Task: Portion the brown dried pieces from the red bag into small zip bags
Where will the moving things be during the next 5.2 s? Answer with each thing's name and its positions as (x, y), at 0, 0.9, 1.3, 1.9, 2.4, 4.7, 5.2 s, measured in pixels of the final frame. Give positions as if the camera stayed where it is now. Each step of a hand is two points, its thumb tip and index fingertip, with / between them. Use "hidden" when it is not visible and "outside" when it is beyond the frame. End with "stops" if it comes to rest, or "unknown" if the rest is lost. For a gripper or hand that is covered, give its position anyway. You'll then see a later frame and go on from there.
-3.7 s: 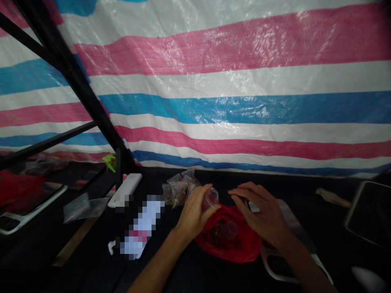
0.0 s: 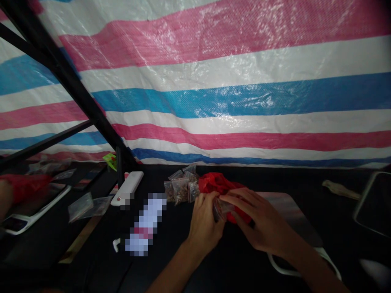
red plastic bag: (222, 194) (222, 194) (222, 194) (226, 205) (225, 201) hidden (229, 199)
small clear zip bag: (218, 211) (214, 210) (217, 213) (210, 207) (202, 200) hidden (205, 205)
small clear plastic cup: (225, 204) (233, 192) (234, 201) (231, 204) (227, 200) (231, 205) (228, 193)
left hand: (224, 211)/(220, 195) (220, 205)/(216, 208) (217, 211)/(213, 207) (218, 210)/(209, 201) (214, 203)/(206, 197) unknown
right hand: (235, 212)/(220, 196) (240, 199)/(229, 189) (244, 205)/(228, 201) (238, 209)/(226, 200) (230, 208)/(224, 195) (235, 211)/(227, 200) (232, 202)/(224, 187)

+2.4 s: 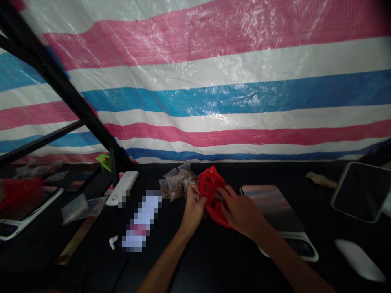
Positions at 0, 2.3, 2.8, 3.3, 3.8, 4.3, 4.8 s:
small clear zip bag: (196, 196) hidden (199, 201) (206, 207) (208, 209) (207, 205) (202, 203)
small clear plastic cup: (219, 195) (223, 199) (219, 188) (209, 202) (214, 205) (216, 197) (227, 202)
right hand: (223, 203)/(217, 191) (227, 205)/(220, 195) (224, 196)/(216, 183) (218, 207)/(206, 195) (215, 211)/(210, 201) (221, 200)/(218, 192) (238, 207)/(226, 204)

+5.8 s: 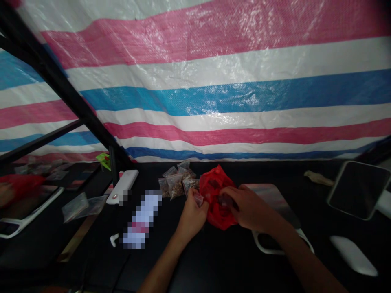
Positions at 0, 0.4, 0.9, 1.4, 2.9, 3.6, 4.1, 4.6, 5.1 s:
red plastic bag: (218, 196) (216, 192) (215, 189) (215, 190) (212, 186) (212, 186) (212, 186) (215, 188) (217, 211)
small clear zip bag: (198, 199) (195, 197) (197, 201) (198, 204) (206, 200) (193, 197) (209, 192) (264, 204) (269, 208)
small clear plastic cup: (225, 200) (226, 197) (219, 198) (220, 200) (209, 191) (217, 192) (220, 191) (223, 189) (223, 189)
left hand: (209, 197)/(202, 195) (202, 193)/(197, 193) (208, 199)/(198, 194) (204, 198)/(203, 199) (215, 198)/(209, 188) (193, 186)/(192, 185) (189, 190)/(197, 180) (206, 195)/(208, 190) (209, 217)/(213, 221)
right hand: (233, 204)/(221, 199) (237, 203)/(221, 196) (229, 207)/(214, 198) (228, 208)/(215, 200) (219, 197)/(208, 187) (215, 197)/(212, 183) (215, 200)/(211, 188) (265, 209)/(263, 194) (283, 204)/(278, 200)

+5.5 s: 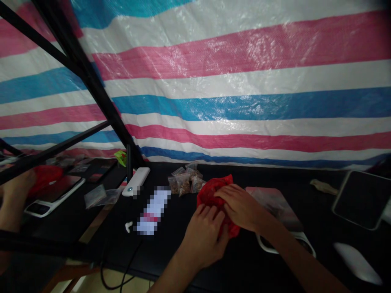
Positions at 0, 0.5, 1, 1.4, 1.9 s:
red plastic bag: (218, 205) (224, 223) (223, 217) stops
small clear zip bag: (274, 207) (274, 207) (274, 207) (268, 211) (230, 202)
left hand: (220, 225)/(223, 222) (204, 223)/(206, 221) (201, 197)/(207, 201) (209, 183)/(213, 189) (221, 207)/(220, 182)
right hand: (226, 203)/(214, 201) (236, 225)/(225, 209) (275, 220)/(265, 191) (271, 221)/(263, 199) (238, 207)/(221, 193)

